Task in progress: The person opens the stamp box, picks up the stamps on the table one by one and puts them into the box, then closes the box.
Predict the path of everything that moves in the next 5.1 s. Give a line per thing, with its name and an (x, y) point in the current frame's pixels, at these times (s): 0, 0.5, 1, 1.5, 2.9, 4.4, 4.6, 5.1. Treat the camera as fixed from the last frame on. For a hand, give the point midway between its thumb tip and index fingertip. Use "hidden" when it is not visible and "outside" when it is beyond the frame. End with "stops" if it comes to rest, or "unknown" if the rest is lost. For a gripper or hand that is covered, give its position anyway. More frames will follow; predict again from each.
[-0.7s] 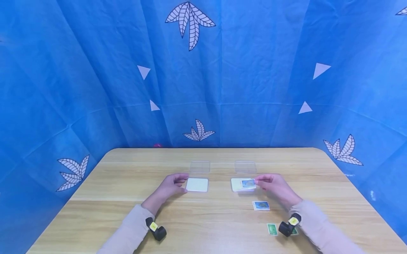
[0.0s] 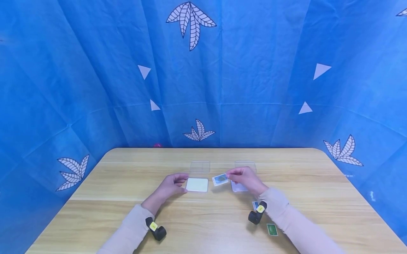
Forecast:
blue postage stamp: (221, 179) (208, 179) (199, 182) (196, 182) (193, 182) stops
right hand: (224, 176) (211, 176) (201, 178) (198, 178) (192, 176) (190, 175) (191, 173) (196, 173)

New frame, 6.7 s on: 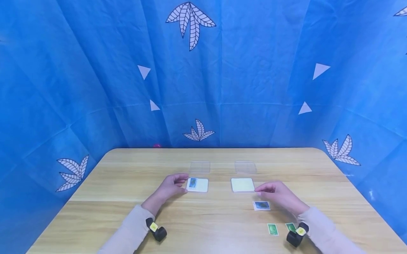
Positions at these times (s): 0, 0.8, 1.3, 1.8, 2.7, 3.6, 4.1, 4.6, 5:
blue postage stamp: (261, 205) (261, 205) (261, 205) (261, 206) (262, 205) (260, 205) (258, 200) (246, 195) (232, 188)
right hand: (254, 193) (263, 203) (264, 205) (264, 205) (265, 206) (263, 205) (262, 203) (251, 196) (236, 190)

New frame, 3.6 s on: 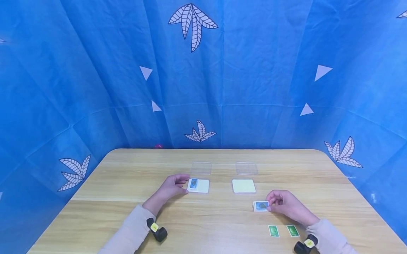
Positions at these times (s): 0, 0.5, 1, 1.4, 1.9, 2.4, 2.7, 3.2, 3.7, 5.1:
blue postage stamp: (261, 206) (259, 202) (247, 196) (233, 189) (216, 184) (208, 180) (204, 180) (203, 181) (203, 183) (203, 184)
right hand: (264, 206) (263, 204) (252, 197) (237, 191) (218, 182) (209, 177) (204, 176) (202, 176) (201, 178) (200, 179)

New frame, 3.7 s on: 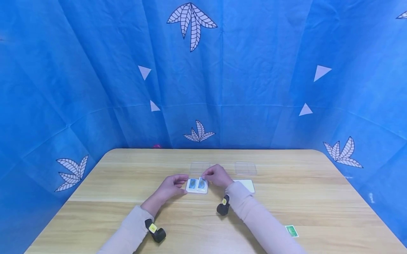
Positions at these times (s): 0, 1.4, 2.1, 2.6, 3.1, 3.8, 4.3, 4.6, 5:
left hand: (185, 185) (185, 185) (185, 185) (185, 183) (194, 182) (220, 185) (231, 185) stops
right hand: (200, 178) (199, 180) (200, 179) (206, 175) (221, 173) (255, 189) (274, 207) (281, 215) (288, 222)

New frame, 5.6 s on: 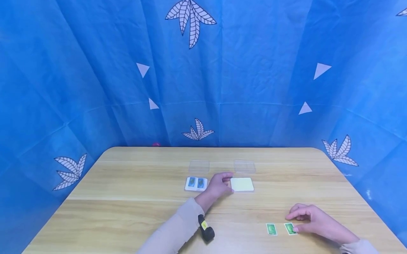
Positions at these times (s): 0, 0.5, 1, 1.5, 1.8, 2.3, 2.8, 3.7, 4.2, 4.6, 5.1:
green postage stamp: (290, 229) (290, 229) (291, 228) (289, 229) (288, 227) (285, 219) (272, 207) (249, 184) (240, 182) (237, 183) (237, 183)
right hand: (288, 226) (290, 228) (291, 228) (290, 228) (288, 225) (283, 215) (271, 203) (249, 181) (241, 179) stops

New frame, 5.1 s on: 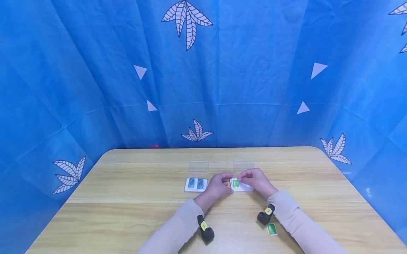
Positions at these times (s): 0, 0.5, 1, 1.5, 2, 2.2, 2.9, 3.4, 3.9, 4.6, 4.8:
right hand: (237, 180) (237, 180) (238, 179) (246, 186) (260, 199) (264, 206) (270, 221) (270, 226) stops

